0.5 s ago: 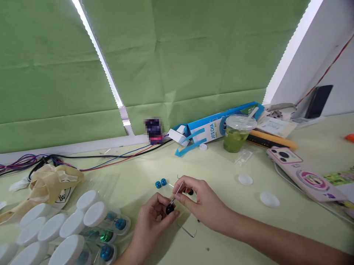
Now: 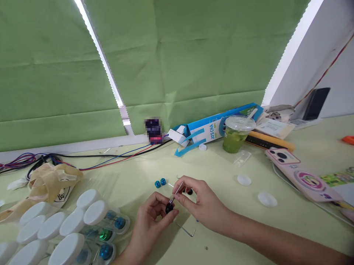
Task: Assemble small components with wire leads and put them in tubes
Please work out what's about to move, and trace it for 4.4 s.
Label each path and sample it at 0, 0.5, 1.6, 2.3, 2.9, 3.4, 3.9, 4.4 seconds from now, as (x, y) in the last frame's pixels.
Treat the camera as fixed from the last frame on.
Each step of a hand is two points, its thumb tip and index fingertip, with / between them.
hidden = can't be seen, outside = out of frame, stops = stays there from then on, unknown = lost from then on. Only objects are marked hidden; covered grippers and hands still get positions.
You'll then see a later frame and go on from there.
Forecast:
black round bead: (169, 208) (177, 210) (161, 198) (158, 194) (157, 195) (161, 198) stops
metal pin with thin wire lead: (176, 194) (177, 191) (150, 185) (155, 183) (152, 186) stops
bent silver metal pin: (188, 232) (188, 232) hidden hidden (175, 222) (209, 250) hidden hidden
left hand: (176, 211)/(171, 208) (175, 208)/(180, 202) (160, 194)/(158, 196) (163, 196)/(159, 195) (163, 195)/(158, 195) (165, 198)/(162, 197) stops
right hand: (179, 194)/(174, 195) (180, 193)/(172, 187) (191, 250)/(181, 233) (190, 246)/(183, 236) (192, 218)/(190, 226) (226, 251)/(209, 249) (232, 261)/(206, 252) (237, 259)/(204, 249)

